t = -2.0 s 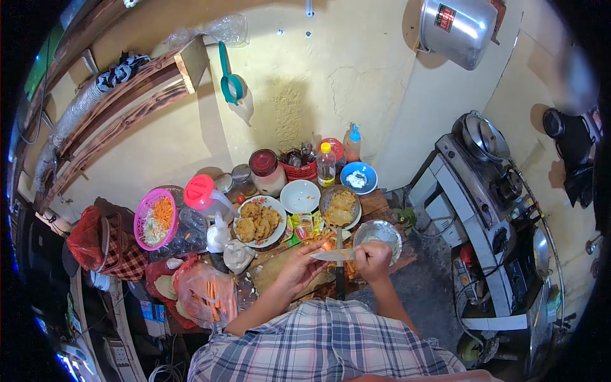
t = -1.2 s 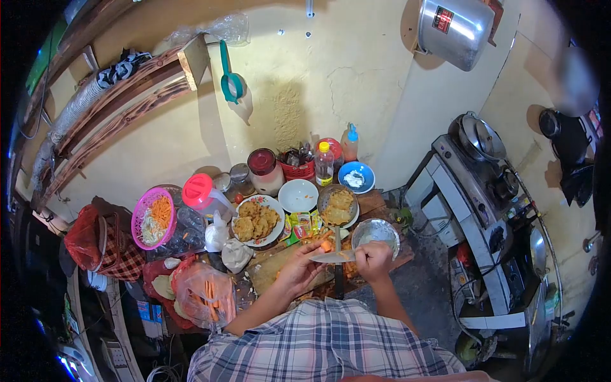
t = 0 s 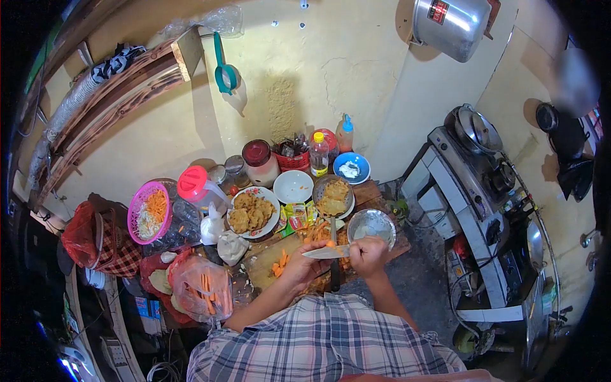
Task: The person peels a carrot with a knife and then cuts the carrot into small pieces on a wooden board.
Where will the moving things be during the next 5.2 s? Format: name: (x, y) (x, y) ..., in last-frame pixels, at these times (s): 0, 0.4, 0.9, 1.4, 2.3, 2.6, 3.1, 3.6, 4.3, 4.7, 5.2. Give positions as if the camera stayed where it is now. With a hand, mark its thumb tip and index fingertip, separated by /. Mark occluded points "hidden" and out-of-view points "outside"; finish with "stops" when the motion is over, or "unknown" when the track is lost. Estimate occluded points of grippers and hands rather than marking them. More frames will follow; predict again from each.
small kitchen knife: (330, 252) (328, 249) (330, 237) (327, 249) (331, 239) (326, 244) (322, 249) (328, 242) (323, 246) stops
peeled carrot piece: (329, 244) (328, 245) (324, 246) (320, 241) (318, 232) (318, 236) stops
left hand: (322, 248)/(327, 242) (319, 245)/(326, 243) (320, 248)/(325, 243) (312, 240)/(318, 235) (313, 237)/(319, 228) (310, 235)/(315, 227) (317, 243)/(323, 235) (313, 241)/(319, 233) (308, 236)/(313, 230) (307, 234)/(314, 229) (311, 238)/(318, 232)

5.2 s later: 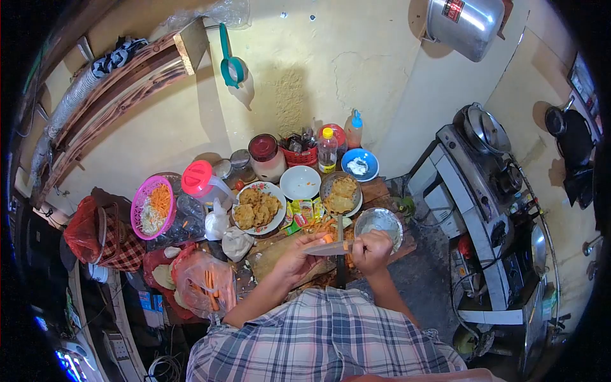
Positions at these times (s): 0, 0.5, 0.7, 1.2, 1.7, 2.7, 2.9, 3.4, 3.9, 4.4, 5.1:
small kitchen knife: (330, 249) (327, 253) (325, 255) (327, 248) (325, 246) (349, 233) (332, 255) (284, 278) stops
peeled carrot piece: (327, 240) (324, 244) (327, 246) (330, 240) (333, 244) (312, 240) (283, 249) (265, 272) (274, 273) stops
left hand: (319, 239)/(326, 233) (319, 242)/(323, 238) (322, 246)/(325, 242) (322, 240)/(328, 232) (325, 245)/(331, 238) (316, 243)/(312, 218) (289, 249)/(289, 242) (264, 270)/(261, 268) (274, 277)/(274, 274) (275, 276)/(273, 273) (275, 272)/(272, 270)
right hand: (359, 238)/(364, 247) (356, 240)/(360, 249) (353, 242)/(359, 251) (357, 240)/(361, 250) (353, 239)/(357, 248) (362, 244)/(366, 248) (338, 253)/(342, 255) (296, 289)/(302, 287) stops

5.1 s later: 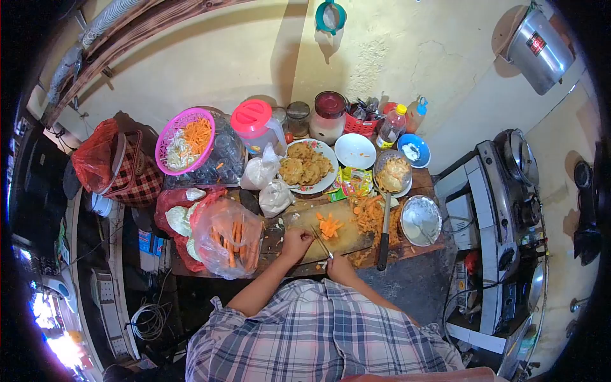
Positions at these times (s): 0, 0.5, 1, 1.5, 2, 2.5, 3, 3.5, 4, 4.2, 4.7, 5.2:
left hand: (313, 237)/(310, 235) (309, 233)/(306, 233) (310, 342)/(307, 332) outside (300, 316)/(292, 301) (307, 253)/(308, 201) unknown
right hand: (329, 259)/(334, 259) (329, 258)/(335, 258) (332, 255)/(337, 255) (330, 255)/(336, 255) (331, 254)/(336, 255) (330, 254)/(335, 256) (333, 252)/(338, 252) (335, 249)/(341, 250) (336, 249)/(341, 250) (336, 251)/(343, 252) (336, 257)/(342, 256) (326, 258)/(334, 260)

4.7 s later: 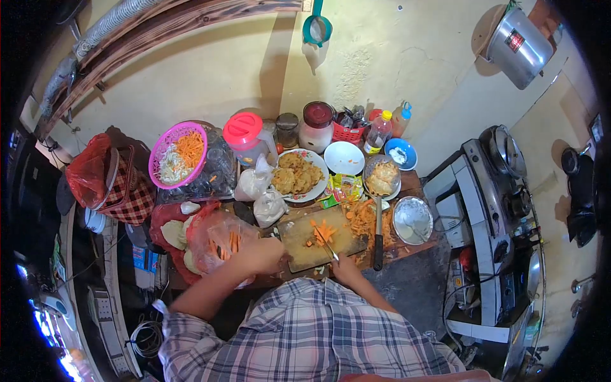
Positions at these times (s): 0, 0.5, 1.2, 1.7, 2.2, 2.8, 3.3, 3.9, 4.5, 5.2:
small kitchen knife: (327, 246) (318, 250) (314, 248) (316, 249) (315, 250) (315, 250) (313, 249) (315, 250) (312, 249) (341, 241)
left hand: (275, 265)/(275, 260) (308, 245)/(307, 241) (308, 246)/(308, 243) (308, 245)/(306, 244) (307, 248)/(307, 245) (309, 247)/(307, 245) (307, 248)/(306, 245) (307, 247)/(307, 245) (305, 247)/(304, 245) (329, 241)/(332, 231)
right hand: (333, 261)/(338, 260) (324, 263)/(331, 264) (323, 262)/(326, 261) (325, 264)/(331, 262) (324, 263)/(328, 262) (322, 264)/(328, 262) (320, 262)/(325, 262) (321, 264)/(327, 264) (319, 262)/(324, 262) (342, 257)/(346, 257)

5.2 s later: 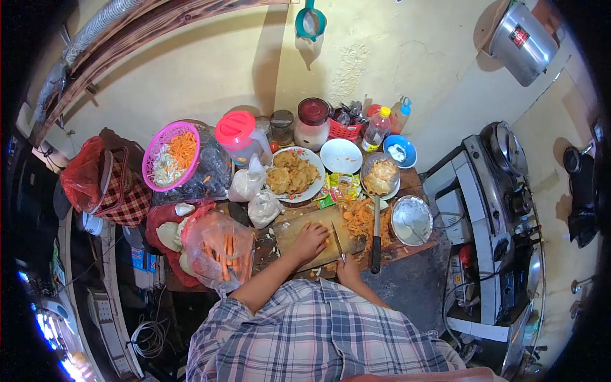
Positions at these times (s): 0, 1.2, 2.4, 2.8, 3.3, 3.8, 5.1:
bunch of carrot slices: (316, 232) (306, 232) (301, 236) stops
left hand: (325, 242)/(328, 233) (314, 228)/(314, 226) (324, 258)/(326, 245) (323, 258)/(326, 246) (323, 258)/(326, 246) (323, 258)/(325, 247) (313, 229)/(311, 229)

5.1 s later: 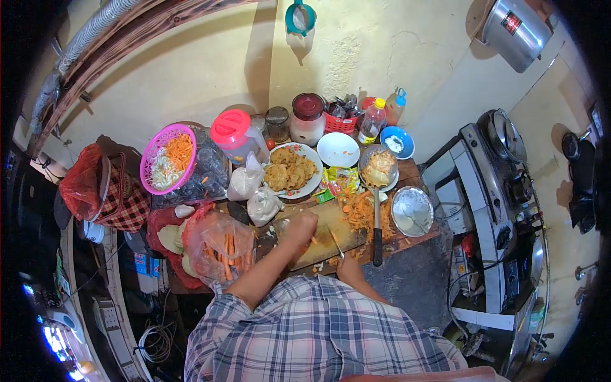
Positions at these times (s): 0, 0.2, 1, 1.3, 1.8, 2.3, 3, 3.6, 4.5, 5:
left hand: (313, 224)/(311, 225) (331, 247)/(329, 244) (328, 248)/(324, 248) (328, 248)/(324, 248) (328, 248)/(324, 247) (327, 248)/(324, 248) (327, 249)/(326, 247) (327, 249)/(325, 248) (330, 247)/(327, 244) (306, 231)/(307, 218)

